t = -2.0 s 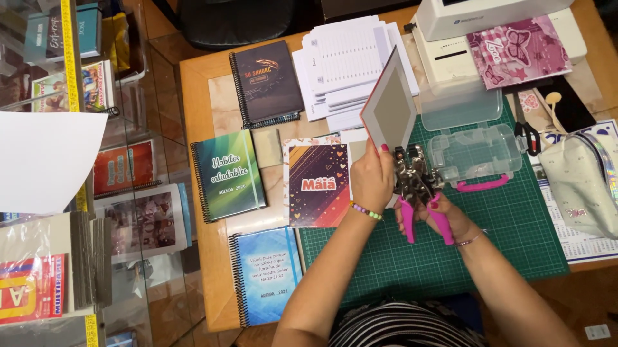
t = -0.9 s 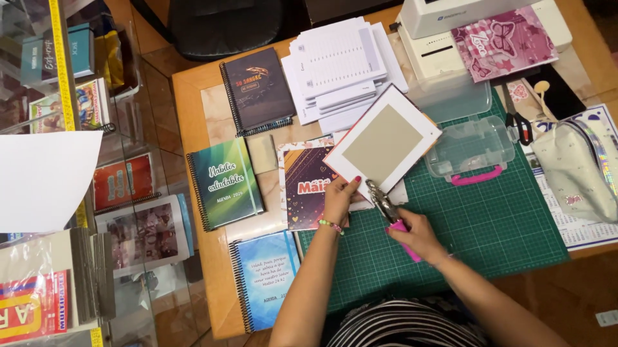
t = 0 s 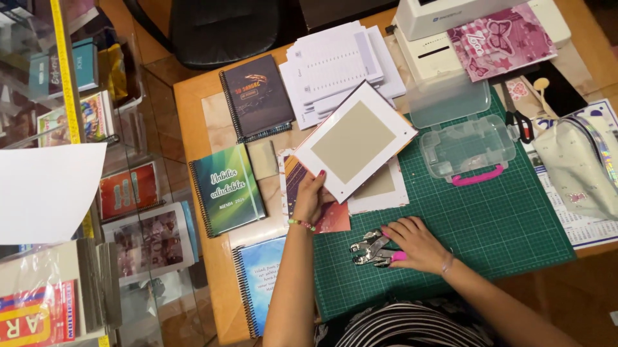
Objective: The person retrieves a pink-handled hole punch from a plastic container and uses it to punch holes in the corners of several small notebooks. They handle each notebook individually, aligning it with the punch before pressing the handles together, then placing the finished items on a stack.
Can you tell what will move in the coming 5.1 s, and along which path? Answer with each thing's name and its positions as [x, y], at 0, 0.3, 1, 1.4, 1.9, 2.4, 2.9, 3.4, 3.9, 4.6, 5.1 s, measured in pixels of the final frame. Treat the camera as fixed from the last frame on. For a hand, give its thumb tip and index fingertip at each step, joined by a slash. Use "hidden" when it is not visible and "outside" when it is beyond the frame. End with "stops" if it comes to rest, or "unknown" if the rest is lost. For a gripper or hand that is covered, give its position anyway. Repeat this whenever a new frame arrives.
red-edged back cover with grey centre: [354, 142] [356, 151] [408, 163] [405, 173] [382, 175] [385, 183] [408, 181] [434, 179] [463, 158] [478, 95] [495, 87]
purple Maia cover: [307, 195] [307, 195] [314, 190] [311, 190] [332, 175] [347, 178] [376, 164] [460, 127] [501, 105] [517, 50] [510, 40]
left hand: [323, 174]/[327, 176] [330, 182]/[334, 182] [347, 234]/[335, 197] [338, 227]/[337, 202] [343, 208]/[356, 191] [361, 221]/[366, 199] [376, 197]/[386, 184] [410, 160]/[428, 146] [444, 136]/[467, 121] [453, 189]/[457, 176] [451, 187]/[452, 175]
right hand: [389, 264]/[382, 230] [400, 215]/[395, 198] [439, 172]/[438, 165] [439, 167]/[437, 165] [391, 165]/[389, 162] [381, 168]/[378, 158] [411, 161]/[413, 149] [491, 138]/[494, 131] [494, 139]/[507, 125] [516, 74]/[539, 64] [516, 62]/[542, 60]

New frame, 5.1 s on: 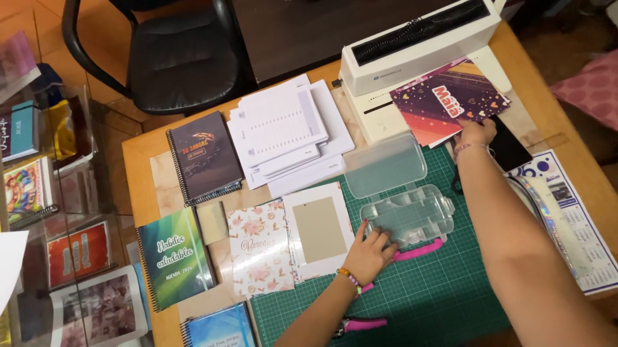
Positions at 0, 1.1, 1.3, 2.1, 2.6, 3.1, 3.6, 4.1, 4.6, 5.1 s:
pink-handled hole punch: [355, 320] [355, 320] [355, 320] [355, 320] [355, 320] [338, 317] [338, 311] [332, 287] [332, 287] [348, 270]
purple Maia cover: [448, 100] [438, 111] stops
pale floral-edged back cover with grey centre: [319, 230] [319, 230] [315, 232] [322, 242] [296, 255] [277, 241] [280, 257] [245, 233] [251, 212] [256, 229]
left hand: [396, 258]/[396, 245] [303, 271]/[291, 246] [309, 276]/[296, 249] [308, 290]/[310, 284] [294, 288]/[295, 297] [284, 271]/[291, 280] [284, 290]/[293, 291] [255, 267]/[265, 263] [275, 259]/[279, 252] [271, 285]/[289, 279]
right hand: [458, 118]/[484, 115] [334, 265]/[339, 238] [340, 255]/[351, 232] [317, 276]/[321, 269] [333, 277]/[337, 264] [354, 336]/[333, 304] [345, 342]/[337, 305] [313, 319]/[315, 309] [307, 331]/[302, 304] [329, 308]/[318, 283]

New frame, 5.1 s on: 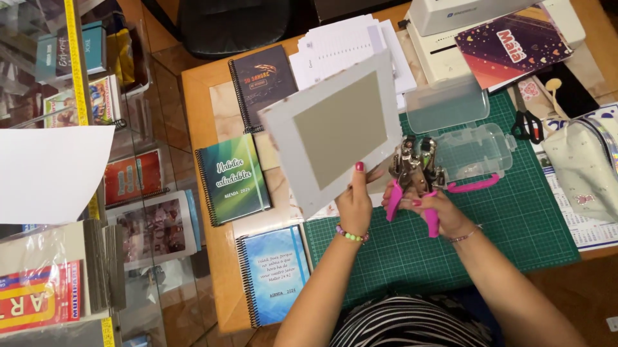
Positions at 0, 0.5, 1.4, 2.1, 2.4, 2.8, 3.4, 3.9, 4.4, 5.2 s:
pink-handled hole punch: [415, 183] [420, 175] stops
pale floral-edged back cover with grey centre: [338, 130] [359, 133] [367, 139] [366, 139] [366, 138] [367, 140] [364, 138] [366, 139] [368, 138] [357, 140]
left hand: [359, 172]/[373, 171] [382, 169]/[392, 177] [385, 191]/[382, 164] [380, 171]/[387, 168] [381, 169]/[387, 167] [380, 172]/[387, 170] [384, 165]/[387, 165] [390, 177]/[394, 167] [390, 187]/[387, 161] [383, 191]/[381, 168]
right hand: [408, 202]/[396, 182] [414, 194]/[405, 178] [420, 190]/[406, 172] [419, 191]/[408, 173] [419, 190]/[407, 172] [421, 189]/[409, 174] [417, 189]/[407, 173] [417, 190]/[405, 169] [418, 190]/[405, 169] [405, 187]/[402, 170]

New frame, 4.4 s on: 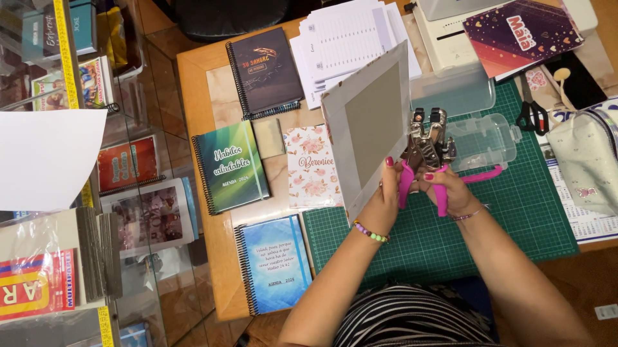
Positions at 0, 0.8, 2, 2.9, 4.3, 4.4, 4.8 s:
pink-handled hole punch: [426, 160] [422, 162] [440, 168] [405, 185] [413, 181] stops
pale floral-edged back cover with grey centre: [372, 125] [360, 128] [345, 108] [393, 102] [387, 103] stops
left hand: [393, 177]/[390, 149] [385, 181]/[384, 157] [314, 140]/[310, 130] [371, 136]/[374, 124] [378, 143]/[378, 125] stops
right hand: [421, 180]/[408, 159] [408, 177]/[406, 160] [429, 189]/[420, 174] [399, 203]/[383, 189] [416, 198]/[392, 179] stops

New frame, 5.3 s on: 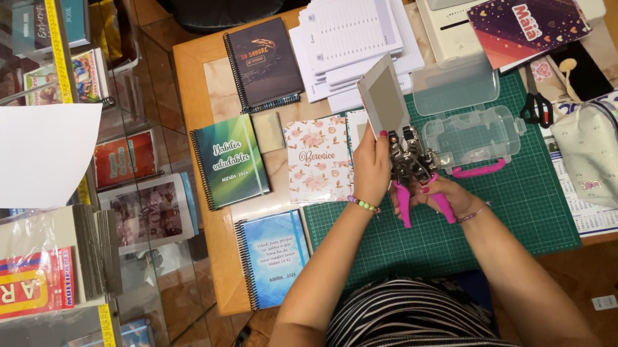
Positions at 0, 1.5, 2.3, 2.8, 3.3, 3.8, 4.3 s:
pink-handled hole punch: [414, 175] [410, 177] [392, 182] [383, 203] [382, 224] [388, 226] [388, 226]
pale floral-edged back cover with grey centre: [385, 100] [384, 98] [388, 99] [383, 90] [374, 112] [388, 133] [388, 146]
left hand: [381, 135]/[380, 113] [372, 138]/[371, 120] [349, 124]/[355, 119] [332, 118]/[338, 111] [322, 127]/[321, 121] [346, 155]/[350, 150] [328, 182]/[292, 161]
right hand: [418, 193]/[392, 176] [407, 193]/[393, 190] [387, 197]/[389, 189] [398, 220]/[393, 191] [393, 237]/[386, 207] [404, 174]/[408, 154] [410, 150]/[419, 136]

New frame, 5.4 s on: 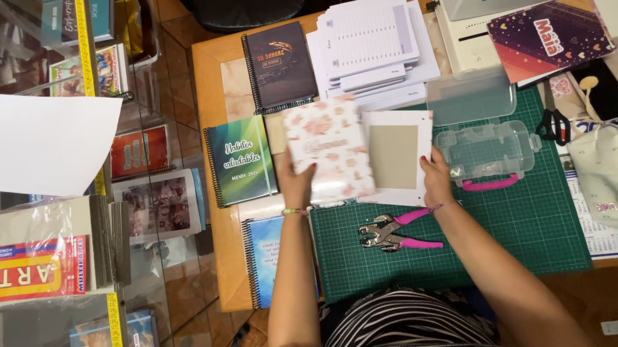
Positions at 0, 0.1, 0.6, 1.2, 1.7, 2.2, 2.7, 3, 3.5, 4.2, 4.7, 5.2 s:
floral Berenice cover: [328, 150] [353, 153] [400, 151] [484, 126] [523, 92] [546, 66] [576, 21] [563, 21] [567, 18] [552, 31] stops
left hand: [319, 162]/[289, 142] [341, 167]/[313, 143] [383, 167]/[364, 139] [449, 138]/[444, 109] [482, 99]/[475, 77] [500, 78]/[499, 48] [539, 35]/[546, 16] [551, 59]/[547, 34] [540, 77]/[544, 45] [391, 182]/[386, 160] [383, 203]/[378, 178] [388, 201]/[376, 179]
right hand: [421, 156]/[427, 142] [414, 155]/[421, 141] [421, 150]/[426, 138] [495, 139]/[503, 136] [532, 107]/[541, 103] [556, 83]/[565, 84] [570, 53]/[582, 53] [567, 48]/[576, 49] [560, 74]/[583, 55] [428, 164]/[434, 148] [419, 179]/[430, 159] [427, 178]/[436, 163]

